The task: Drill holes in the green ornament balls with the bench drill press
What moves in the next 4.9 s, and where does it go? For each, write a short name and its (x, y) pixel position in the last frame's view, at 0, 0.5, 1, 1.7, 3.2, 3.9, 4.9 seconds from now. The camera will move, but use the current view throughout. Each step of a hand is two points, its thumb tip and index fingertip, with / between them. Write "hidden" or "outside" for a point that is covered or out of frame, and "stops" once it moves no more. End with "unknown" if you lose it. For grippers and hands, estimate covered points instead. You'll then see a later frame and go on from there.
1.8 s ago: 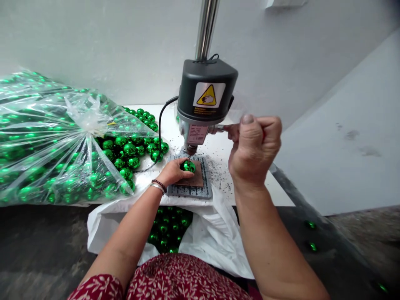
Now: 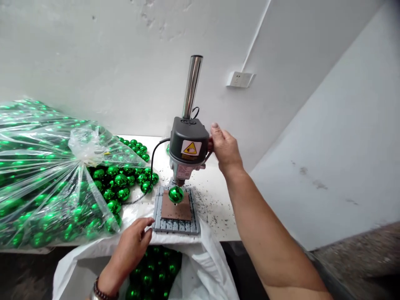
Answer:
shiny green ornament ball: (176, 195) (176, 195) (176, 195) (176, 195) (173, 232) hidden hidden
left hand: (149, 228)/(155, 222) (150, 229)/(155, 224) (151, 233)/(158, 227) (150, 237)/(158, 230) (141, 242)/(148, 235) (124, 167)/(116, 166) (161, 187)/(165, 182)
right hand: (215, 125)/(209, 140) (204, 135)/(201, 137) (205, 136)/(204, 140) (215, 150)/(212, 152) (179, 213)/(168, 222) (164, 251)/(160, 252) unknown

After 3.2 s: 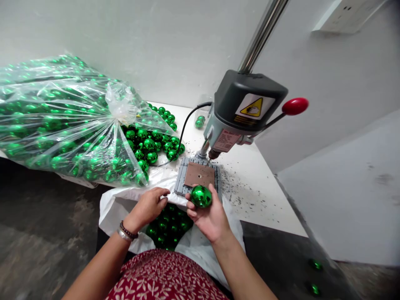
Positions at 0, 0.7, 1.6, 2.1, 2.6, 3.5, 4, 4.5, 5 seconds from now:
shiny green ornament ball: hidden hidden hidden (186, 162) (194, 177) (178, 175) (182, 175) (172, 171) (186, 179)
shiny green ornament ball: hidden hidden (192, 148) (185, 153) stops
shiny green ornament ball: hidden hidden hidden hidden (203, 153) (204, 156) (204, 157) (192, 150) (192, 150)
left hand: (165, 198)/(171, 194) (152, 130)/(145, 129) (188, 155)/(193, 152) (190, 167)/(188, 155) (191, 171)/(193, 167) (181, 173)/(177, 165) (179, 169)/(183, 173) (169, 165)/(172, 169) (183, 174)/(188, 173)
right hand: (207, 182)/(192, 188) (186, 210)/(180, 210) unknown

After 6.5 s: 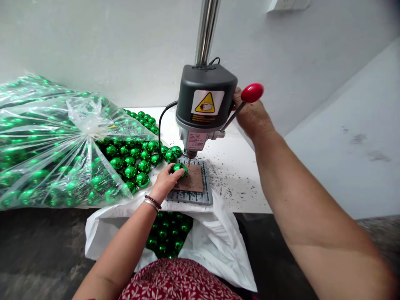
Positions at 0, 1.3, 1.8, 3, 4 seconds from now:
shiny green ornament ball: (179, 171) (181, 171) (183, 171) stops
left hand: (183, 170)/(180, 166) (186, 172)/(180, 165) (188, 172)/(184, 167) (190, 180)/(188, 167) (188, 181)/(186, 163)
right hand: (234, 88)/(221, 101) (235, 91)/(231, 85) (326, 47)/(282, 72) (244, 139)/(237, 146) (189, 176)/(186, 166)

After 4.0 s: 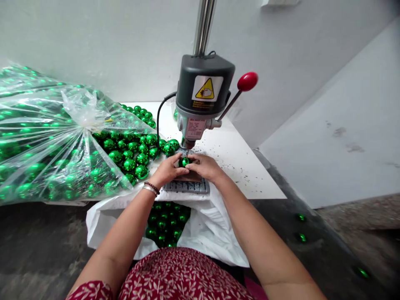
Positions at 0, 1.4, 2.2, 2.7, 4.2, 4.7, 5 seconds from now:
drill press lever with red knob: (247, 82) (245, 80) (245, 84) (252, 113) (255, 105) (257, 109) (257, 110)
shiny green ornament ball: (184, 163) (180, 159) (185, 164) (185, 165) (184, 167) (179, 185) (179, 185)
left hand: (187, 172)/(184, 155) (185, 160)/(182, 155) (190, 169)/(186, 158) (190, 169)/(186, 158) (187, 172)/(186, 162) (172, 154)/(170, 141) (174, 155)/(169, 143)
right hand: (187, 167)/(184, 158) (242, 66)/(234, 83) (240, 73)/(246, 85) (232, 102)/(245, 116) (242, 94)/(244, 109) (244, 94)/(245, 109) (245, 96)/(243, 110)

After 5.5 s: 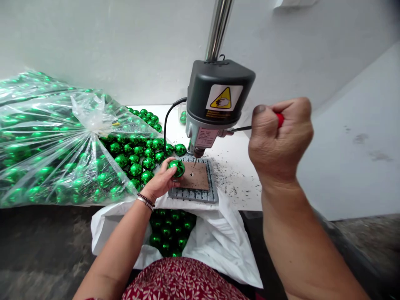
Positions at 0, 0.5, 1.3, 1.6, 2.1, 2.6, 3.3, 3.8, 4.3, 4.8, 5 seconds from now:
drill press lever with red knob: (277, 120) (279, 120) (278, 123) (277, 123) (277, 123) (272, 139) (257, 163) (279, 105) stops
shiny green ornament ball: (176, 169) (185, 170) (189, 167) (189, 167) (194, 171) (193, 171) (193, 170) (187, 179) hidden hidden hidden
left hand: (179, 167)/(176, 160) (190, 176)/(185, 162) (193, 169)/(190, 160) (193, 168)/(190, 160) (196, 177)/(195, 161) (197, 178)/(196, 163) (197, 179)/(194, 163) (190, 188)/(191, 172) (183, 154)/(189, 145) (184, 153)/(184, 149) unknown
right hand: (262, 107)/(265, 117) (263, 107)/(264, 118) (261, 110)/(262, 121) (257, 109)/(260, 120) (260, 111)/(262, 121) (255, 128)/(256, 134) (241, 156)/(244, 160) (261, 89)/(267, 102) (264, 91)/(266, 105) stops

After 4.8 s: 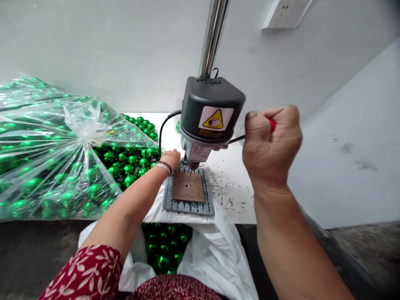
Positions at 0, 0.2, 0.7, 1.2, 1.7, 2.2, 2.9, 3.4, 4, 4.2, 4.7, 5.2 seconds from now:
drill press lever with red knob: (271, 125) (270, 124) (270, 125) (270, 124) (269, 125) (269, 127) (269, 127) (268, 128) (269, 135) (268, 143) (259, 167) (252, 178)
shiny green ornament ball: hidden hidden (179, 177) (178, 177) (179, 181) (181, 178) (185, 178) (183, 177) (188, 181) stops
right hand: (254, 113)/(257, 125) (253, 112)/(255, 123) (253, 112)/(256, 123) (248, 112)/(257, 123) (250, 112)/(258, 124) (249, 113)/(262, 126) (248, 113)/(263, 126) (248, 112)/(265, 126) (253, 120)/(258, 134) (253, 132)/(254, 142) (245, 154)/(247, 160) (236, 169)/(240, 173)

